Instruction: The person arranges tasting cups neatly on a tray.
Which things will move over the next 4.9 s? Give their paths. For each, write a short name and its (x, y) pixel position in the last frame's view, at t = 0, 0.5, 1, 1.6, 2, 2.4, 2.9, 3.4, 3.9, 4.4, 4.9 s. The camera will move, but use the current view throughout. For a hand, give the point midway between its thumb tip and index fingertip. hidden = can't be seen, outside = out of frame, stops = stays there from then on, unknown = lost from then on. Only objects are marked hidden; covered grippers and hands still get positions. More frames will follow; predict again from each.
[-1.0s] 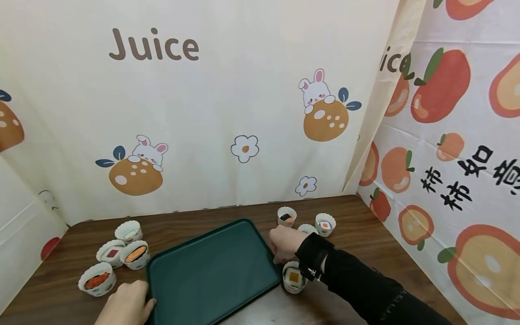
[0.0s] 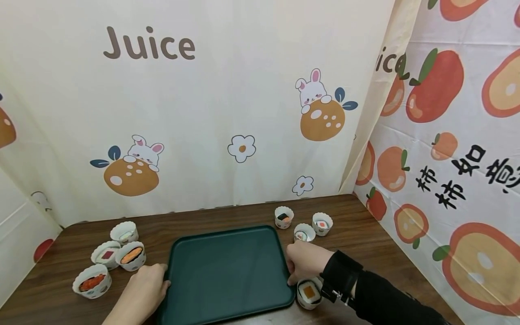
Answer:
paper cup with yellow-centered sushi: (310, 294) (314, 299) (315, 298) (315, 298) (315, 298) (315, 298) (315, 298) (315, 296) (314, 295) (315, 295) (310, 281)
left hand: (166, 285) (170, 287) (169, 290) (170, 287) (174, 278) (185, 275) (189, 277) (191, 279) (193, 278) (194, 278) (201, 277)
right hand: (292, 285) (296, 288) (297, 289) (293, 277) (306, 273) (320, 291) (317, 302) (312, 303) (311, 303) (312, 301) (306, 285)

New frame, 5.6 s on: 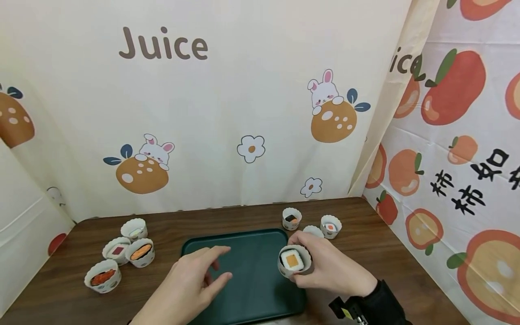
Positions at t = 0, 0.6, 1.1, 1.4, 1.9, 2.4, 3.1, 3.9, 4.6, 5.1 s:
paper cup with yellow-centered sushi: (294, 262) (272, 253) (265, 255) (260, 253) (245, 246) (237, 250) (233, 255) (200, 245) (194, 244) (194, 243)
left hand: (231, 266) (253, 256) (255, 262) (253, 259) (243, 250) (246, 249) (241, 257) (206, 247) (200, 246) (200, 245)
right hand: (289, 267) (268, 258) (260, 260) (256, 257) (256, 252) (251, 259) (245, 272) (254, 265) (256, 262) (261, 260)

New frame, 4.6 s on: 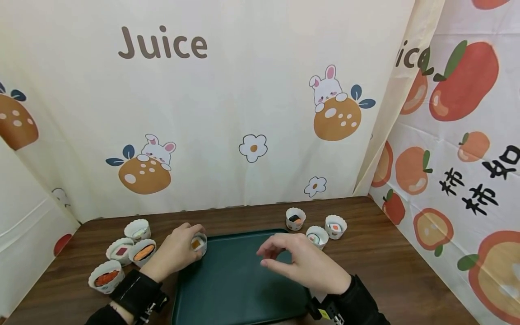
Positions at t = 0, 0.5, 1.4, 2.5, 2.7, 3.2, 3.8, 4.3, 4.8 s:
paper cup with red roe sushi: (106, 277) (106, 277) (106, 277) (106, 277) (105, 278) (105, 277) (98, 272) (113, 257) (170, 258)
left hand: (203, 246) (203, 246) (183, 244) (108, 273) (105, 280) (105, 280) (99, 274) (121, 254) (180, 255)
right hand: (258, 264) (263, 261) (261, 263) (265, 259) (266, 258) (268, 258) (268, 257) (268, 256) (264, 257)

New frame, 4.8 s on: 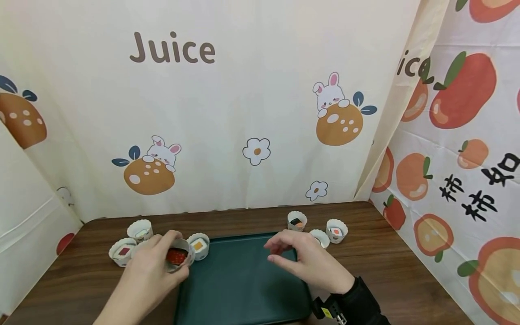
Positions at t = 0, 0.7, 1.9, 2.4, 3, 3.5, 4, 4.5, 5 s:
paper cup with red roe sushi: (178, 255) (231, 263) (242, 263) (245, 261) (250, 261) stops
left hand: (184, 255) (239, 265) (242, 265) (242, 265) (243, 268) (243, 267) (244, 265) (244, 265) (240, 264)
right hand: (267, 258) (257, 263) (249, 262) stops

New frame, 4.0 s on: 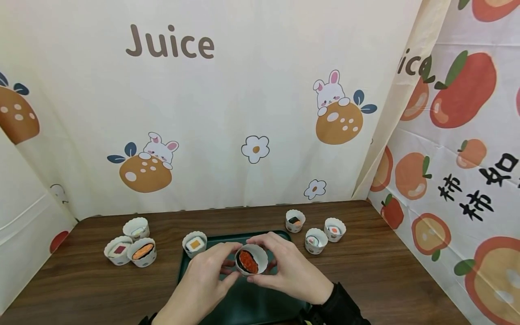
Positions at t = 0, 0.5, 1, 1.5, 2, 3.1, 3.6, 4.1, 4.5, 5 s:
paper cup with red roe sushi: (251, 261) (252, 260) (253, 262) (247, 250) (230, 244) (221, 242) stops
left hand: (242, 265) (243, 265) (238, 264) (196, 236) (174, 229) (169, 227) (169, 226) (157, 223) (148, 222) (130, 231)
right hand: (245, 263) (245, 262) (245, 264) (241, 252) (226, 245) (217, 243) (217, 243) (226, 240) (242, 241) (256, 248)

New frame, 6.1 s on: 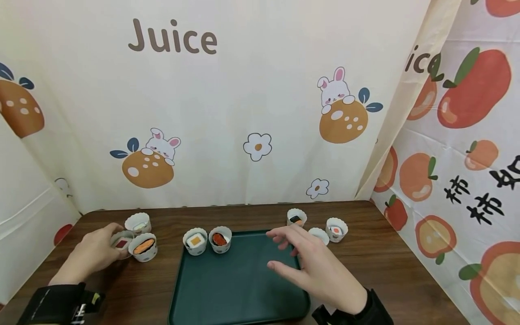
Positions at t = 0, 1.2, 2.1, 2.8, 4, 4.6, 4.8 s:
paper cup with maroon-centered sushi: (123, 244) (106, 242) (152, 234) (209, 254) (240, 270) (247, 267) (251, 268)
left hand: (120, 244) (105, 241) (156, 234) (217, 256) (244, 274) stops
right hand: (267, 254) (271, 253) (273, 252) (267, 256) (250, 270) stops

